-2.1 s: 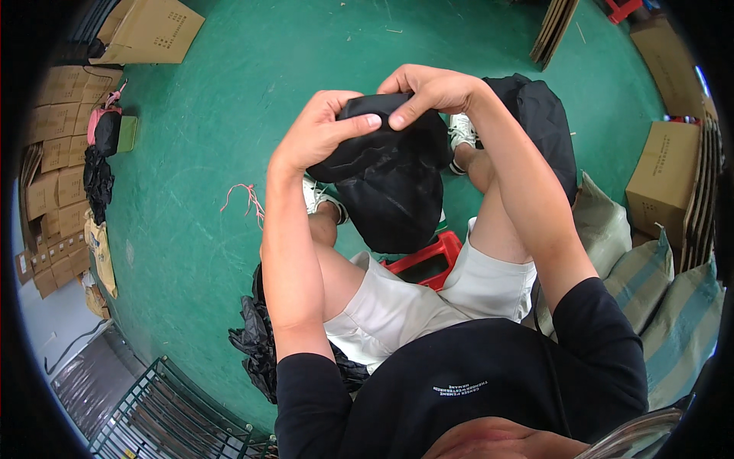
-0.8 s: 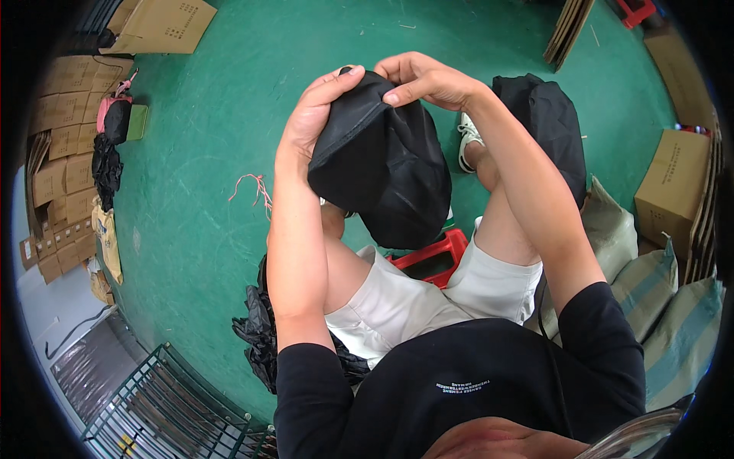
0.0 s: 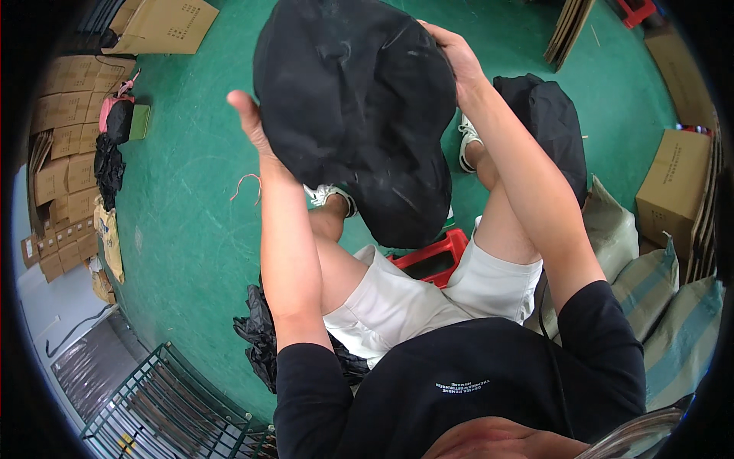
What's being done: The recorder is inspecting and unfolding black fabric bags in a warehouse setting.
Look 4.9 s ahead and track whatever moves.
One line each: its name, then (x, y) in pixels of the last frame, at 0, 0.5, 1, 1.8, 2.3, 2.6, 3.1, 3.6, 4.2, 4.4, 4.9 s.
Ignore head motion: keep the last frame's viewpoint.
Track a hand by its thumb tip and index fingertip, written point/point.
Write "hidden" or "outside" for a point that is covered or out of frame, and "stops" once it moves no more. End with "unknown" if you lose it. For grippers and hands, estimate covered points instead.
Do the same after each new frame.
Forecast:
black fabric bag: (353, 92) (376, 68) (338, 91) (360, 55) (379, 122) (389, 147) (382, 120) (353, 61) (393, 142) (391, 153) (389, 154)
left hand: (226, 104)/(287, 59) (235, 82)/(317, 60) (226, 96)/(261, 60) (295, 38)/(308, 35) (342, 146)/(351, 146) (368, 190)/(379, 196) (327, 120)/(341, 125) (295, 72)/(313, 74) (374, 190)/(382, 192) (380, 202)/(387, 204) (374, 201)/(379, 209)
right hand: (417, 28)/(407, 29) (447, 15)/(424, 9) (437, 7)/(421, 6) (402, 2)/(391, 6) (428, 115)/(424, 118) (444, 154)/(444, 155) (428, 72)/(422, 73) (391, 8)/(387, 16) (439, 134)/(439, 139) (446, 156)/(450, 164) (441, 162)/(447, 172)

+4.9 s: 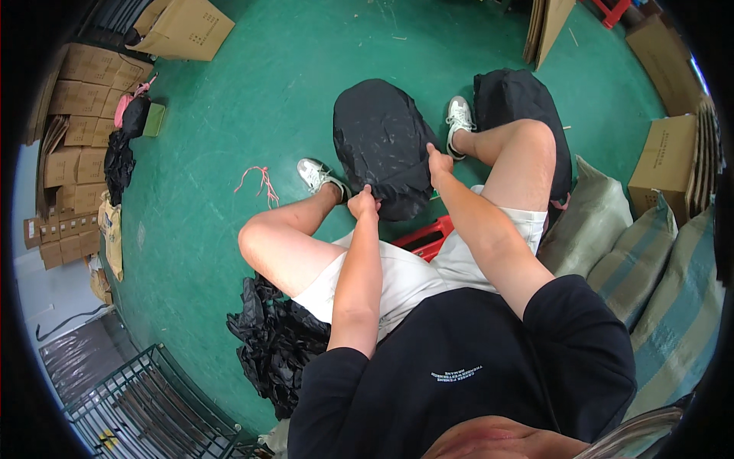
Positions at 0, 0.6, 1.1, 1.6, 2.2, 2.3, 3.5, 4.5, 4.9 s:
left hand: (368, 183)/(372, 191) (380, 193)/(384, 202) (376, 193)/(375, 205) (386, 196)/(390, 207) (399, 200)/(407, 208) (397, 200)/(405, 208) (389, 200)/(391, 211) (408, 172)/(386, 149) (419, 194)/(403, 167)
right hand: (429, 145)/(436, 157) (434, 170)/(442, 175) (423, 168)/(435, 174) (426, 175)/(434, 176) (434, 173)/(439, 175) (434, 174)/(438, 176) (426, 196)/(429, 204) (433, 167)/(436, 162) (413, 175)/(408, 162)

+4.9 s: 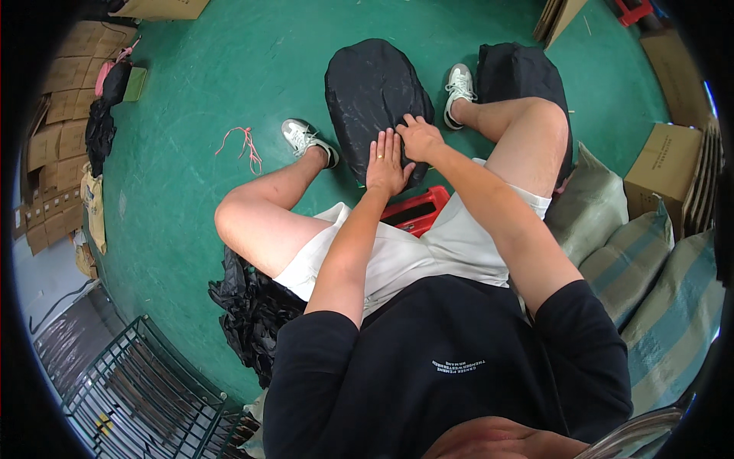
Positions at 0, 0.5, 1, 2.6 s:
black fabric bag: (375, 106) (383, 118) stops
left hand: (412, 164)/(397, 134) (414, 173)/(412, 168) unknown
right hand: (408, 144)/(403, 130) (427, 105)/(426, 99) (672, 363)/(701, 314) unknown

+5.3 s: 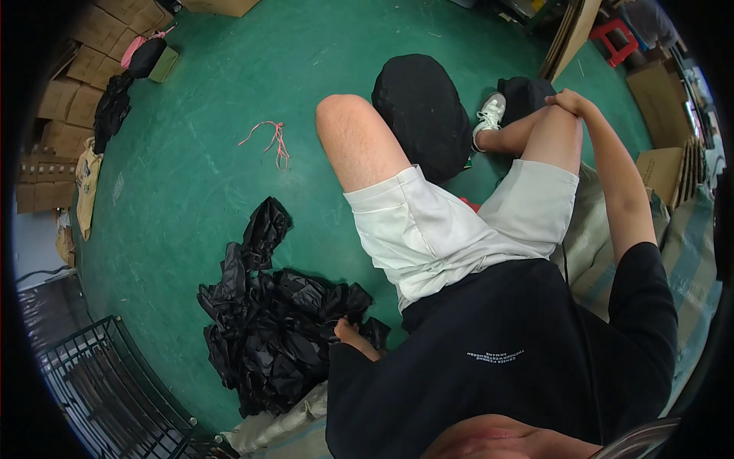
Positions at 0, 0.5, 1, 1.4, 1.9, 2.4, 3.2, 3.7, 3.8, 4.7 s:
black fabric bag: (344, 304) (349, 303) (291, 237) (280, 50) (425, 31) (440, 27) (427, 23) (425, 27) stops
left hand: (345, 316)/(344, 318) (341, 312)/(345, 315) (266, 256)/(266, 251) (237, 41)/(246, 26) outside outside (387, 4)/outside outside outside outside
right hand: (547, 99)/(555, 102) (549, 96)/(557, 101) (536, 98)/(544, 96) (491, 84)/(492, 85) (438, 25)/(428, 17) (462, 5)/(444, 8) (459, 4)/(441, 4) (462, 6)/(447, 10) (461, 10)/(451, 18) (443, 12)/(435, 9)

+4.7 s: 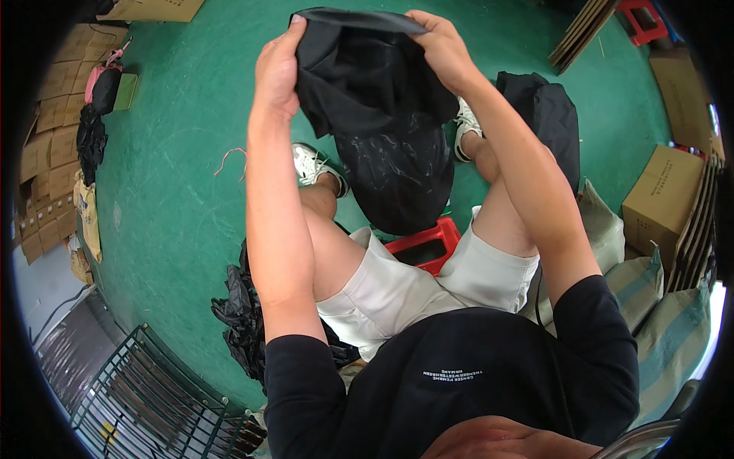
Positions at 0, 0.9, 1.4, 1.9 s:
black fabric bag: (367, 71) (353, 76) (418, 70) (381, 65)
left hand: (296, 19)/(323, 26) (281, 25)/(307, 30) (350, 60)/(361, 24) (277, 26)/(300, 4)
right hand: (405, 33)/(392, 29) (416, 29)/(394, 27) outside outside

